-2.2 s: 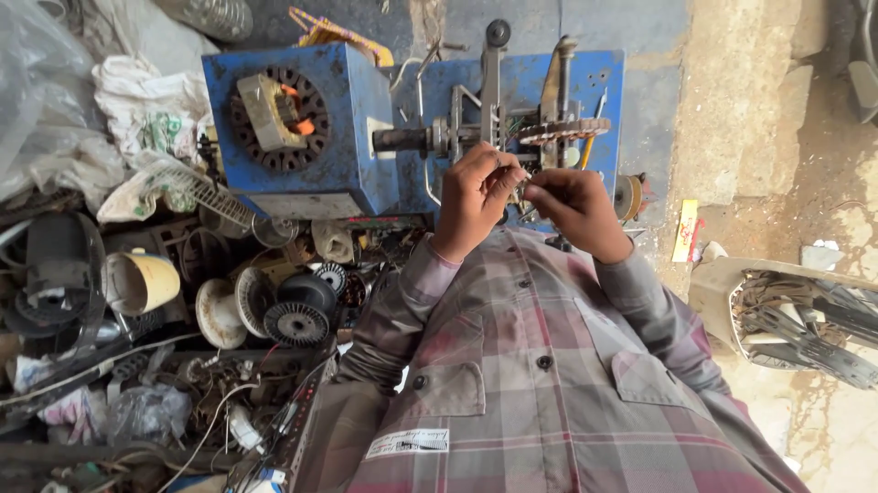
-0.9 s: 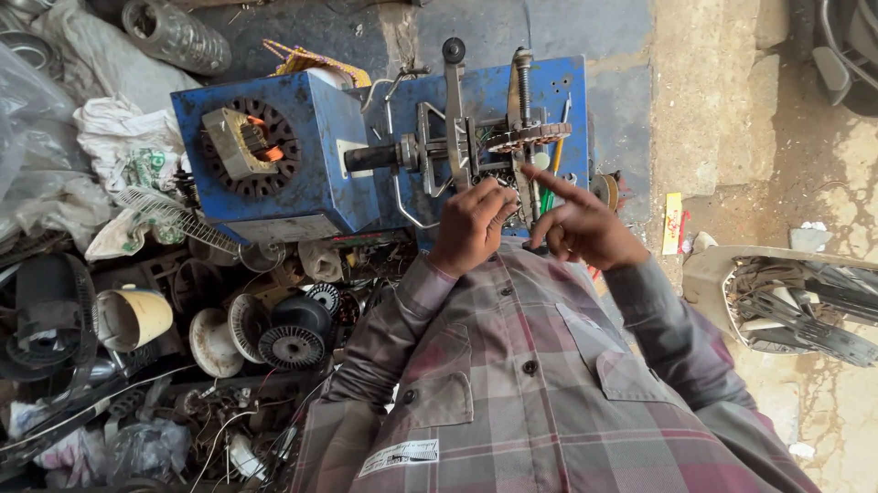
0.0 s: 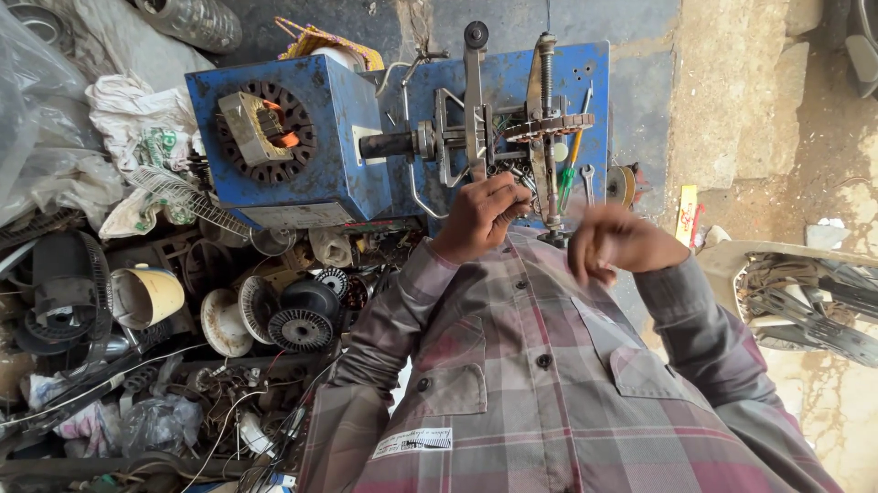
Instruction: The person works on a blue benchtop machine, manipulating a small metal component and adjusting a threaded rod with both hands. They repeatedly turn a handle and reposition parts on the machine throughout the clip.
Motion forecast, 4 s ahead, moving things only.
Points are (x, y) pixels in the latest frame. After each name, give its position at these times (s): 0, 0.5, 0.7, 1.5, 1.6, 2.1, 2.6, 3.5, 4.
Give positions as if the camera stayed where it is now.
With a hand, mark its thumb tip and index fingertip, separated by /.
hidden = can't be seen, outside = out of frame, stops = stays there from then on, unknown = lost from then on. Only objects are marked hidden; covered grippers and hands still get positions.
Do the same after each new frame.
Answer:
thin copper wire: (532, 204) (546, 212) (551, 213) (546, 219) (545, 215) (553, 216) (556, 213) (550, 215) (550, 204)
left hand: (531, 205)/(526, 195) (545, 218)/(539, 206) (549, 219)/(544, 207) (541, 220)/(536, 211) (542, 222)/(536, 211) (549, 221)/(544, 211) (536, 215)/(532, 208) (545, 214)/(539, 209) (539, 207)/(536, 203)
right hand: (599, 249)/(564, 221) (604, 232)/(574, 187) (611, 256)/(577, 221) (559, 228)/(552, 191) (554, 212)/(548, 211) (563, 212)/(558, 214) (578, 206)/(580, 211) (562, 220)/(571, 194) (577, 210)/(570, 204)

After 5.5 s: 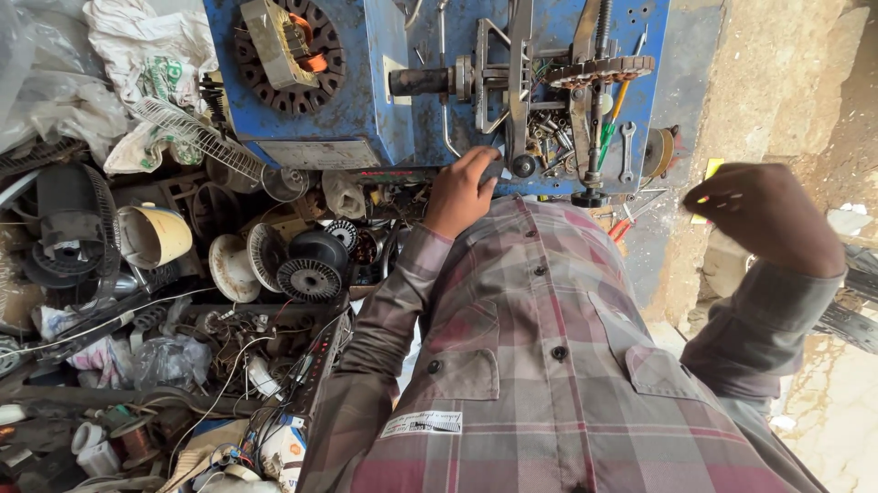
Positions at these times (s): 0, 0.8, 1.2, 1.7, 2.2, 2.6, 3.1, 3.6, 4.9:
round slotted fan stator: (599, 71) (599, 71) (599, 71) (599, 71) (599, 71) (599, 71) (599, 71) (599, 71) (590, 53)
bent metal winding arm on spindle: (451, 79) (451, 79) (451, 79) (451, 79) (451, 79) (434, 69) (433, 63) (438, 65) (443, 61)
thin copper wire: (590, 183) (552, 196) (528, 160) (514, 126) (526, 142) (556, 107) (560, 95) hidden hidden
left hand: (496, 179)/(497, 153) (523, 195)/(516, 189) (523, 161)/(518, 161) (504, 126)/(503, 121) (468, 174)/(464, 170) (465, 97)/(464, 68) (467, 85)/(478, 48) (479, 144)/(473, 135) (498, 90)/(500, 54)
right hand: (686, 202)/(678, 197) (589, 202)/(591, 198) (538, 161)/(535, 160) (525, 133)/(519, 118) (536, 159)/(534, 152) (562, 104)/(561, 109) (567, 90)/(566, 94) (640, 55)/(642, 30) (632, 29)/(625, 31)

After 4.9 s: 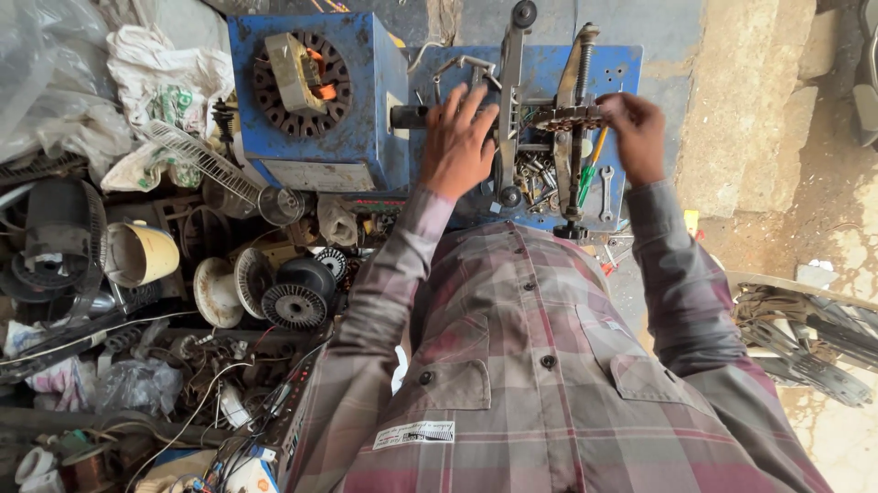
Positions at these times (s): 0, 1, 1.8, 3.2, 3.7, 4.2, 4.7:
round slotted fan stator: (573, 118) (559, 125) (569, 153) (556, 114) (547, 114) (551, 114) (557, 105)
bent metal winding arm on spindle: (439, 116) (443, 128) (447, 147) (443, 116) stops
threaded rod with black knob: (578, 133) (578, 133) (565, 154) (553, 121) stops
left hand: (489, 145)/(492, 113) (481, 150)/(486, 120) (539, 163)/(498, 148) (486, 123)/(490, 103) (481, 125)/(486, 104) (463, 168)/(461, 168) (489, 233)/(491, 222)
right hand: (611, 98)/(606, 99) (602, 109)/(588, 104) (587, 268)/(565, 261) (580, 111)/(561, 104) (565, 109)/(547, 106) (579, 91)/(556, 94) (656, 153)/(642, 154)

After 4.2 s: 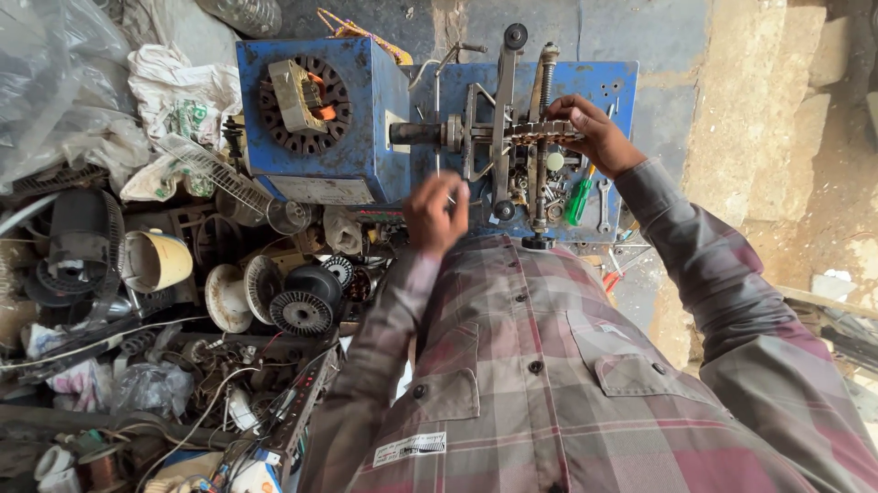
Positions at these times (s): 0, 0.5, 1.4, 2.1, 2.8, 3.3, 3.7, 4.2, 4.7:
thin copper wire: hidden hidden (536, 190) (498, 179) (499, 181) (506, 182) (513, 183) (521, 185) (541, 173)
left hand: (462, 182)/(461, 182) (489, 243)/(491, 232) (451, 189)/(456, 195) (484, 196)/(488, 188) (490, 202)/(487, 199) (440, 218)/(451, 222) (471, 213)/(472, 214) (502, 208)/(500, 207) (491, 211)/(489, 204)
right hand: (574, 108)/(553, 110) (650, 167)/(637, 168) (543, 191)/(543, 183) (510, 179)/(498, 170) (523, 186)/(514, 173) (619, 215)/(620, 210) (578, 217)/(581, 205) (544, 190)/(539, 156) (550, 177)/(544, 176)

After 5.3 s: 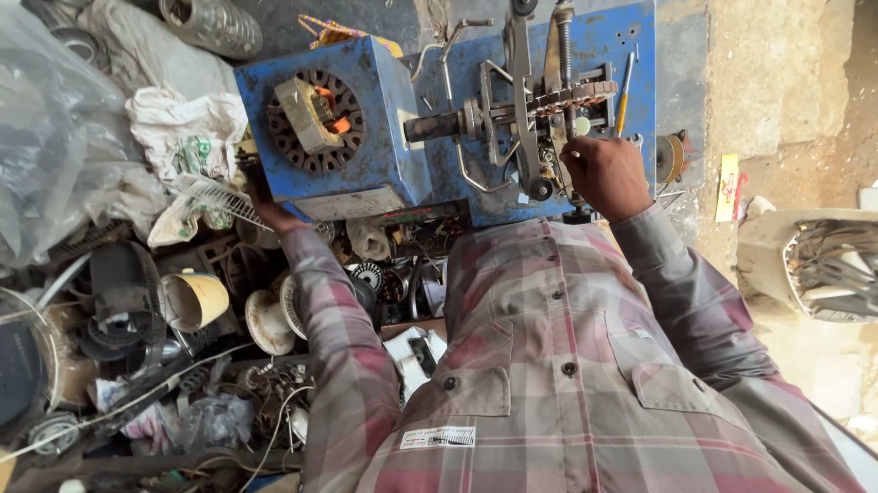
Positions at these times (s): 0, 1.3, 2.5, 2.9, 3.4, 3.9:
thin copper wire: (561, 155) (557, 157) (545, 122) hidden hidden hidden
left hand: (258, 166)/(252, 169) (516, 182)/(510, 160) (467, 109)/(470, 112) (448, 154)/(462, 142) (472, 196)/(448, 179) (413, 187)/(392, 162)
right hand: (566, 154)/(566, 155) (560, 159)/(561, 156) (544, 127)/(551, 129) (547, 123)/(558, 123) (556, 106)/(584, 106) (563, 104)/(586, 75)

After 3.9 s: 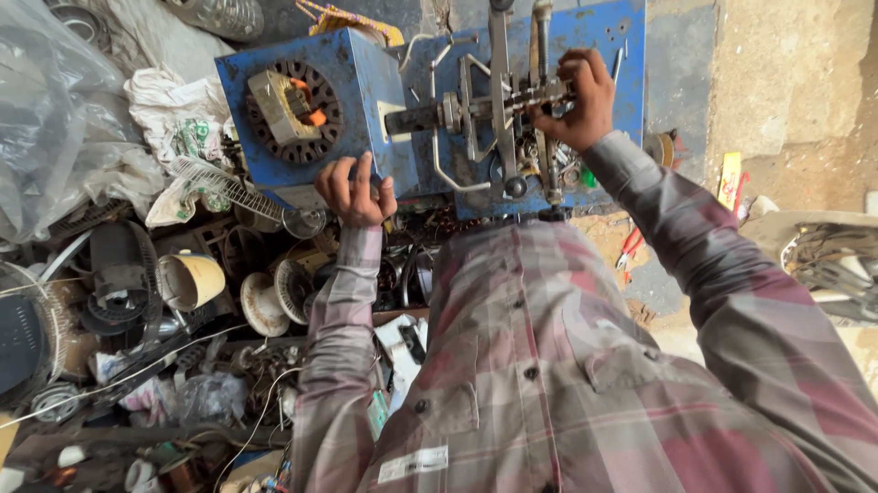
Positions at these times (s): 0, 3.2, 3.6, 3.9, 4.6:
round slotted fan stator: (540, 97) (540, 58) (532, 76) stops
left hand: (386, 179)/(367, 153) (207, 179)/(204, 131) (230, 138)/(238, 120) (247, 147)/(250, 138) (251, 141)/(255, 139)
right hand: (539, 101)/(561, 74) (515, 80)/(553, 55) (525, 90)/(551, 62) (525, 95)/(551, 63) (531, 98)/(557, 62)

